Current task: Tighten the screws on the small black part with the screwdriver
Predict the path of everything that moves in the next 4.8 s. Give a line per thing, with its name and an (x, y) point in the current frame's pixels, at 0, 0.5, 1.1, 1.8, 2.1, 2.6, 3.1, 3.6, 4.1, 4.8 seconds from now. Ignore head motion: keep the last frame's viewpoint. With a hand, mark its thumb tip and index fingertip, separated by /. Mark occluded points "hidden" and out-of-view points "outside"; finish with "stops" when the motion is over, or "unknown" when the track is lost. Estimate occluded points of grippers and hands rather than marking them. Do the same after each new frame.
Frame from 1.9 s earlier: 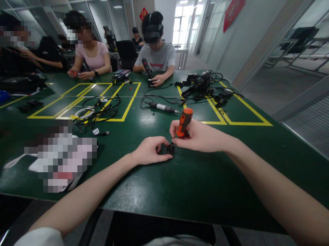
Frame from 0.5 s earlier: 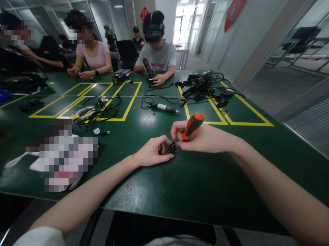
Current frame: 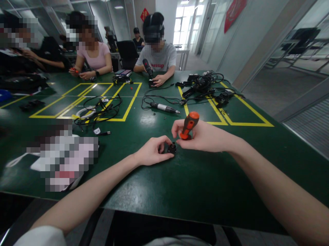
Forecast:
orange and black screwdriver: (186, 131) (187, 133) (187, 133) (184, 130) (186, 130) (185, 132) (187, 130) (198, 145) (190, 135) (189, 133)
right hand: (179, 144)/(177, 141) (180, 145)/(177, 139) (178, 146)/(177, 142) (179, 145)/(180, 140) (178, 145)/(183, 142) (179, 148)/(180, 140) (175, 147)/(180, 141) (180, 155)/(186, 151) (183, 140)/(179, 145) (182, 138)/(178, 143)

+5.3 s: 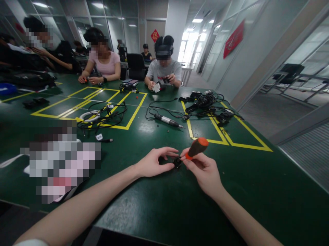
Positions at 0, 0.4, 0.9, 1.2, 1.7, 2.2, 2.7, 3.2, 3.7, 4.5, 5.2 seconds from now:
orange and black screwdriver: (191, 153) (191, 146) (192, 144) (179, 154) hidden hidden hidden hidden hidden hidden (177, 148)
left hand: (174, 166)/(179, 153) (173, 148)/(176, 142) (207, 147)/(218, 146) (203, 143)/(201, 137) (184, 137)/(188, 138) (186, 141)/(188, 143) (183, 143)/(189, 141) (182, 142)/(190, 141) (181, 139)/(189, 138) (182, 141)/(192, 140) (183, 144)/(192, 143)
right hand: (182, 159)/(182, 162) (187, 153)/(180, 160) (182, 156)/(177, 158) (177, 169)/(171, 160) (171, 171)/(171, 164) (171, 171)/(171, 165) (172, 168)/(172, 164) (174, 166)/(171, 164) stops

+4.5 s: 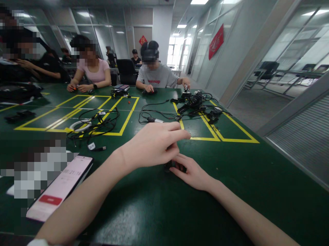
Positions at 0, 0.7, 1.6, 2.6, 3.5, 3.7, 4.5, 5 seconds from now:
orange and black screwdriver: hidden (170, 150) hidden (169, 150) (171, 150) (171, 150) (171, 151) (170, 140)
left hand: (174, 142)/(184, 140) (175, 145)/(184, 143) (175, 141)/(186, 139) (173, 144)/(191, 133) (176, 141)/(194, 132) (176, 145)/(192, 137) (178, 153)/(191, 152) (179, 125)/(173, 134)

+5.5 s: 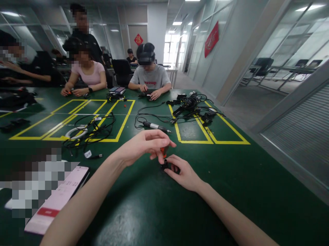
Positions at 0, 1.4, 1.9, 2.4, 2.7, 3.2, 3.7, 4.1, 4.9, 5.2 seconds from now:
orange and black screwdriver: (163, 150) (163, 147) (162, 146) (162, 147) (163, 145) (163, 148) (164, 146) (162, 144) (162, 143) (164, 145)
left hand: (173, 143)/(169, 146) (168, 136)/(165, 141) (166, 131)/(167, 143) (168, 134)/(170, 139) (166, 129)/(164, 139) (169, 135)/(170, 141) (167, 133)/(170, 135) (164, 127)/(166, 138) (165, 127)/(167, 139) (169, 134)/(169, 135)

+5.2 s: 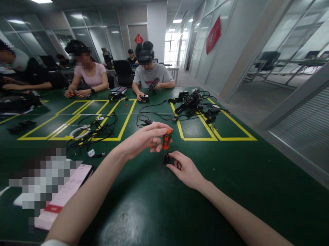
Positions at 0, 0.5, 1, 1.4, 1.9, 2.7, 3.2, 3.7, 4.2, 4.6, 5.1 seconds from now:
orange and black screwdriver: (166, 142) (165, 140) (165, 140) (166, 141) (164, 138) (165, 139) (164, 138) (165, 141) (162, 140) (160, 140) (160, 135)
left hand: (170, 131)/(171, 132) (167, 124)/(166, 135) (169, 128)/(170, 135) (169, 129)/(170, 129) (165, 121)/(169, 135) (169, 127)/(167, 129) (164, 121)/(170, 133) (169, 129)/(170, 131) (165, 125)/(165, 132) (170, 129)/(157, 132) (163, 128)/(165, 129)
right hand: (168, 164)/(165, 159) (167, 164)/(165, 159) (167, 163)/(165, 158) (167, 163)/(165, 158) (168, 164)/(165, 158) (168, 163)/(166, 158) (168, 165)/(167, 150) (173, 161)/(171, 147) (170, 162)/(167, 156) (170, 162)/(168, 158) (170, 164)/(166, 161)

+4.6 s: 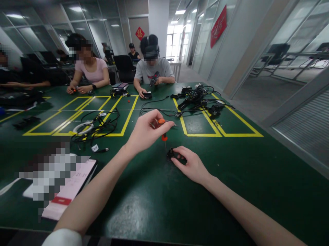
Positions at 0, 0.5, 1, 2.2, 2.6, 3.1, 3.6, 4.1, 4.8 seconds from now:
left hand: (174, 124)/(161, 127) (166, 123)/(169, 124) (174, 132)/(171, 130) (173, 135)/(183, 131) (170, 134)/(183, 126) (168, 135)/(182, 127) (169, 136)/(183, 130) stops
right hand: (173, 158)/(170, 154) (173, 160)/(169, 156) (171, 164)/(166, 158) stops

